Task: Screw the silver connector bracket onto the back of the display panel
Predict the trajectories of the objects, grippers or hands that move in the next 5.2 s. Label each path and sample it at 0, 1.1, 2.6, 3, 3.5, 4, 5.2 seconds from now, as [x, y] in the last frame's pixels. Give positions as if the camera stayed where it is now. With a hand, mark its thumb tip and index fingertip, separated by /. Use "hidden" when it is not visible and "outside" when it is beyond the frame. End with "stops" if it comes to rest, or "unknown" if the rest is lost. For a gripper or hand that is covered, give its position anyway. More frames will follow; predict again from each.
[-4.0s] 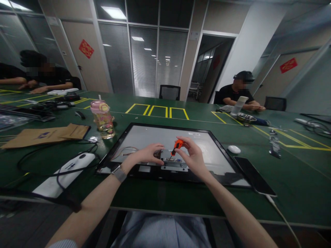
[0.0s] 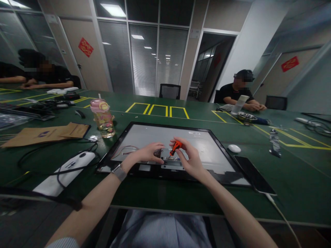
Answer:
right hand: [177, 151]/[173, 140] [176, 152]/[173, 144] [178, 149]/[173, 142] [180, 147]/[176, 136] stops

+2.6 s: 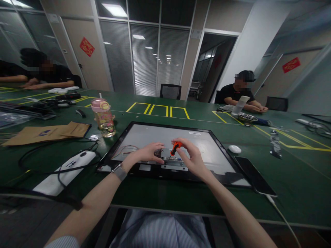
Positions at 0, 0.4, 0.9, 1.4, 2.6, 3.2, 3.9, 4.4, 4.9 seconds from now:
right hand: [178, 149]/[174, 142] [180, 147]/[177, 136] [182, 145]/[178, 136] [182, 144]/[177, 138] [182, 146]/[176, 136] [181, 146]/[178, 137] [181, 145]/[179, 144] [183, 145]/[177, 143] [184, 142]/[178, 138]

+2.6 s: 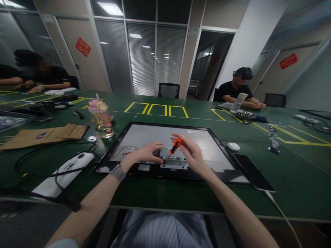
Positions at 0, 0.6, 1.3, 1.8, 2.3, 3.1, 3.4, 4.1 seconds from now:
right hand: [180, 145]/[174, 136] [179, 145]/[176, 136] [180, 144]/[177, 143] [181, 144]/[175, 142] [182, 141]/[176, 137] [178, 145]/[175, 137] [181, 145]/[174, 136] [183, 142]/[177, 140]

